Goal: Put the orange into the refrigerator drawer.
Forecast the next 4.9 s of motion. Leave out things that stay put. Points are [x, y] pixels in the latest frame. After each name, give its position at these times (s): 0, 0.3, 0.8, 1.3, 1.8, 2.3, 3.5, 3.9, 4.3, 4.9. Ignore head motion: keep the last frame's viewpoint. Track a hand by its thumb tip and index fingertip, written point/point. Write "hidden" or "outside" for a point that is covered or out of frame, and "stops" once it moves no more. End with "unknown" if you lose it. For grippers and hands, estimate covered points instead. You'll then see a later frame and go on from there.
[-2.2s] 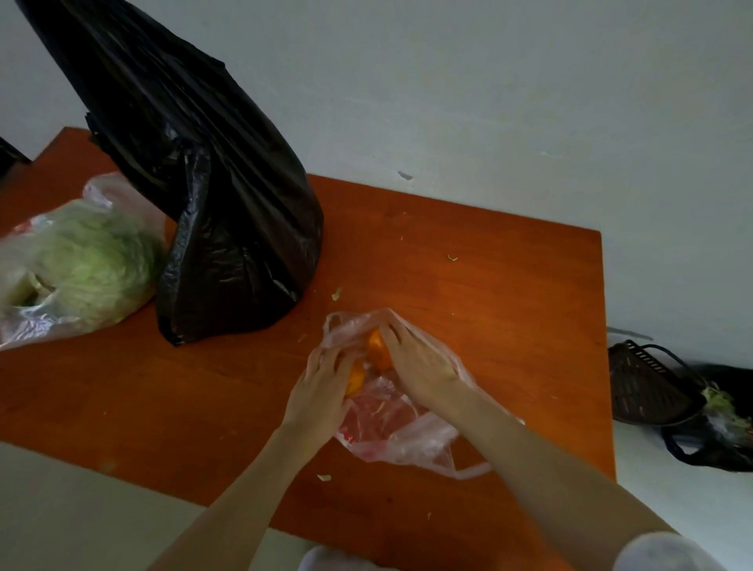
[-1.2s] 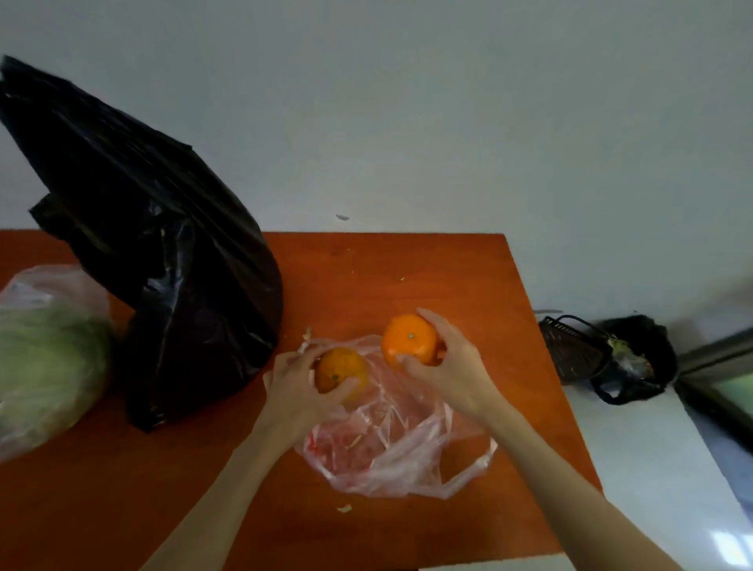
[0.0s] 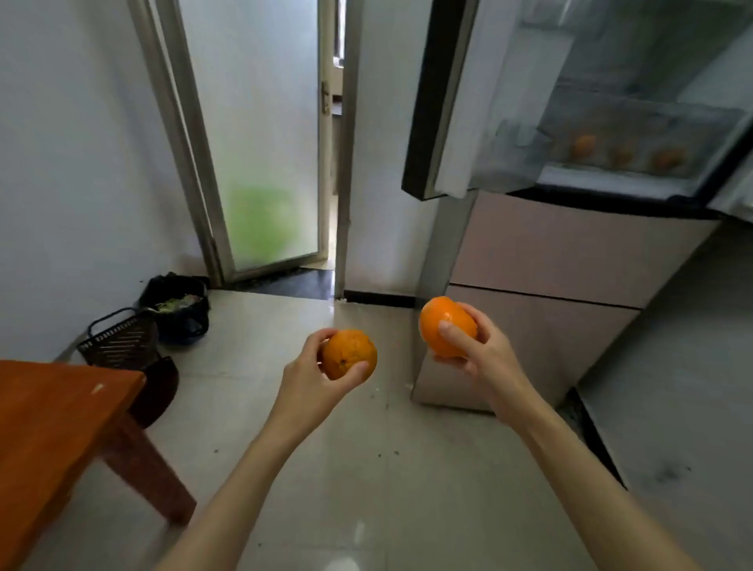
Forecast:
mottled orange: [349, 356] [483, 341] [574, 262] [586, 178] [613, 84] [591, 136] stops
smooth bright orange: [447, 326] [603, 326] [688, 251] [680, 164] [678, 87] [640, 136] [619, 142] stops
clear refrigerator drawer: [635, 141] [635, 141] [635, 141] [635, 141] [635, 141] [635, 141] [622, 118] [609, 115] [610, 114] [661, 114]
left hand: [368, 364]/[343, 326] [534, 349]/[516, 309] [631, 253]/[614, 223] [642, 162]/[626, 140] [668, 73]/[656, 51] [634, 93]/[629, 100] [626, 107]/[627, 95] [615, 115]/[617, 87] [614, 116]/[618, 87] [619, 171]/[605, 148]
right hand: [438, 324]/[452, 301] [618, 315]/[634, 300] [701, 231]/[721, 223] [693, 149]/[708, 137] [690, 74]/[696, 63] [656, 99]/[655, 115] [654, 99]/[651, 95] [623, 119]/[639, 93] [626, 118]/[640, 93] [635, 174]/[638, 146]

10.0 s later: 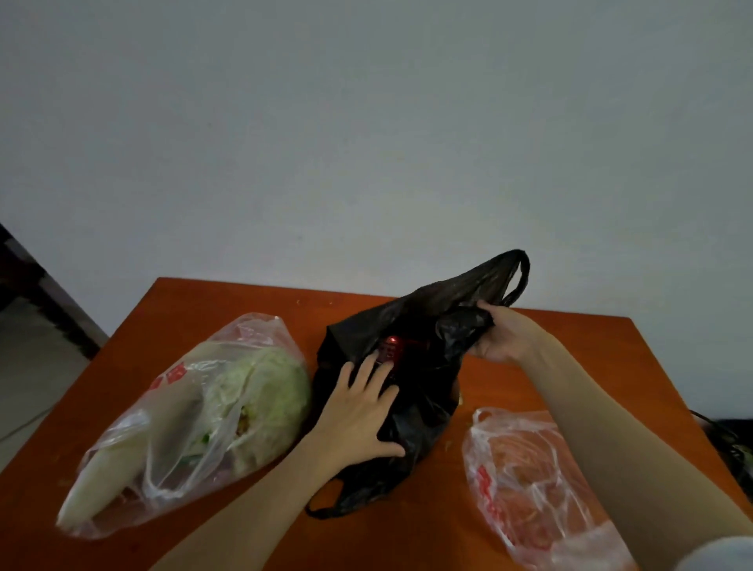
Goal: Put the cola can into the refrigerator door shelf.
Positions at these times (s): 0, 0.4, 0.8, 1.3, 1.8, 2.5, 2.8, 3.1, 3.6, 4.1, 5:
black plastic bag: [391, 394] [389, 389] [382, 391] [392, 381] [389, 395] [406, 405] stops
red cola can: hidden hidden hidden hidden hidden [387, 423] [387, 423] [394, 425] [388, 444] [380, 385] outside
red cola can: hidden hidden hidden [416, 375] [416, 375] [416, 375] [416, 375] [413, 381] [416, 389] [464, 366] hidden
left hand: [407, 448]/[393, 382] [366, 414]/[382, 353] [340, 441]/[352, 412] [423, 436]/[404, 436] [368, 398]/[344, 323] [352, 497]/[382, 468] [367, 438]/[367, 442] [398, 431]/[395, 398] [383, 460]/[386, 413] [398, 393]/[374, 352] outside
right hand: [471, 304]/[452, 312] [495, 320]/[474, 312] [484, 341]/[472, 354] [431, 344]/[430, 327] [443, 383]/[435, 322] [415, 426]/[420, 446] [435, 433]/[437, 440] [431, 427]/[409, 392] [428, 406]/[412, 384] [445, 375]/[472, 348] unknown

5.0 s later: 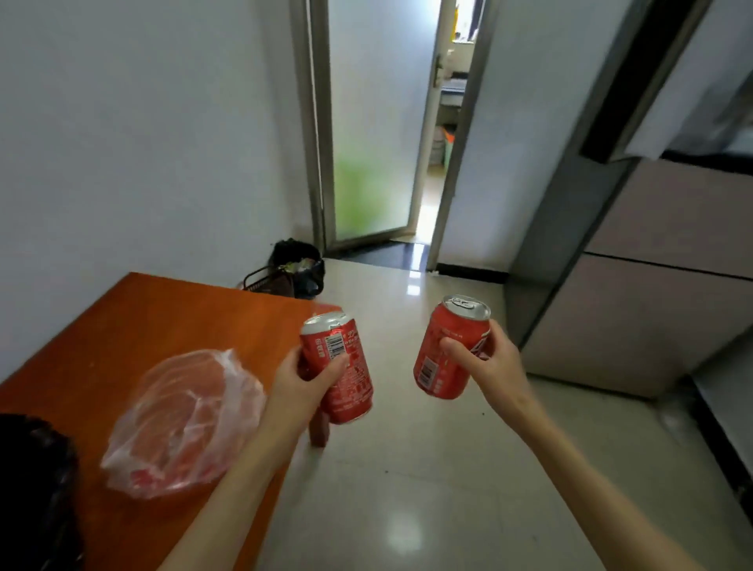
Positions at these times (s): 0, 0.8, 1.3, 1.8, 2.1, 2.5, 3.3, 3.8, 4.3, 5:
red cola can: [337, 367] [711, 258] outside outside outside [746, 94] outside outside hidden hidden
red cola can: [451, 347] outside outside outside outside outside outside outside hidden hidden
left hand: [344, 355]/[329, 337] [742, 252]/[699, 230] outside outside outside/[737, 79] [743, 103]/[741, 82] [751, 89]/[731, 67] outside [715, 324]/[660, 282] outside
right hand: [440, 342]/[452, 315] outside outside outside outside [747, 99]/[744, 76] outside outside [695, 292]/[647, 238] [344, 483]/[257, 429]

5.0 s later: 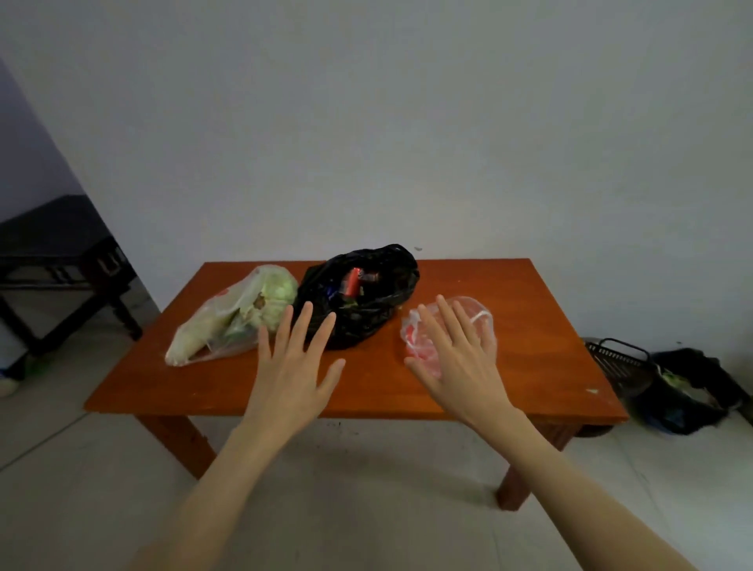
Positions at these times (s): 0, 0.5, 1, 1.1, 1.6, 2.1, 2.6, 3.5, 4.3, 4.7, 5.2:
red cola can: [351, 283] [351, 283] [351, 283] [351, 283] [355, 276] [355, 281] [353, 280] [367, 235] [725, 508] hidden hidden
red cola can: [371, 278] [371, 278] [371, 278] [371, 278] [371, 278] [366, 270] [371, 275] [412, 239] outside hidden hidden
left hand: [341, 356]/[327, 313] [337, 293]/[333, 273] [346, 277]/[350, 264] [349, 277]/[353, 264] [364, 272]/[352, 254] [361, 275]/[348, 261] [360, 274]/[348, 263] [374, 233]/[366, 209] outside unknown
right hand: [407, 355]/[419, 304] [382, 284]/[391, 260] [372, 265]/[371, 254] [371, 271]/[368, 255] [370, 280]/[369, 258] [370, 272]/[368, 260] [373, 278]/[372, 260] [406, 233]/[431, 216] outside unknown

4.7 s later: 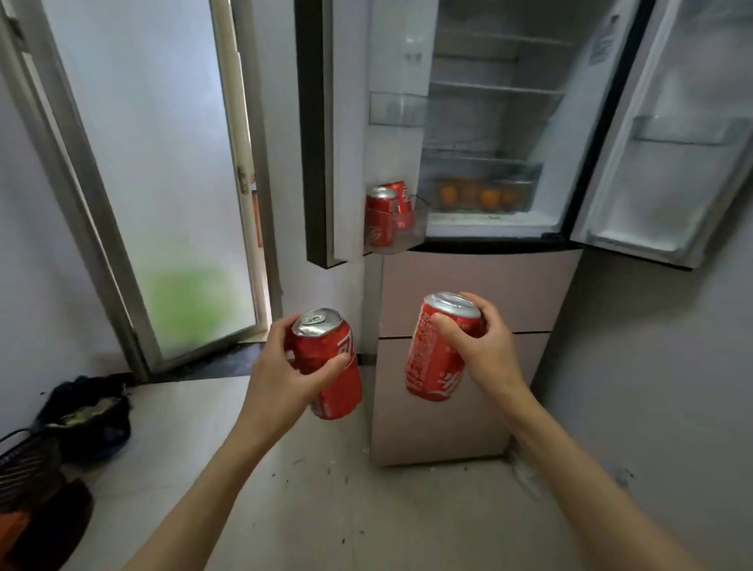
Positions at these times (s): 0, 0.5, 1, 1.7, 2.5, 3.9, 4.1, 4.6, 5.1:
red cola can: [327, 364] [417, 166] [431, 30] [400, 81] [400, 79] hidden hidden hidden hidden
red cola can: [442, 347] [476, 174] [465, 40] [418, 89] [420, 87] hidden hidden hidden hidden
left hand: [347, 362]/[314, 315] [432, 159]/[403, 128] [443, 12]/outside [408, 66]/[380, 57] [412, 43]/[391, 6] unknown
right hand: [435, 316]/[456, 288] [482, 135]/[494, 124] outside/[468, 2] [410, 59]/[410, 54] [419, 58]/[421, 27] outside unknown

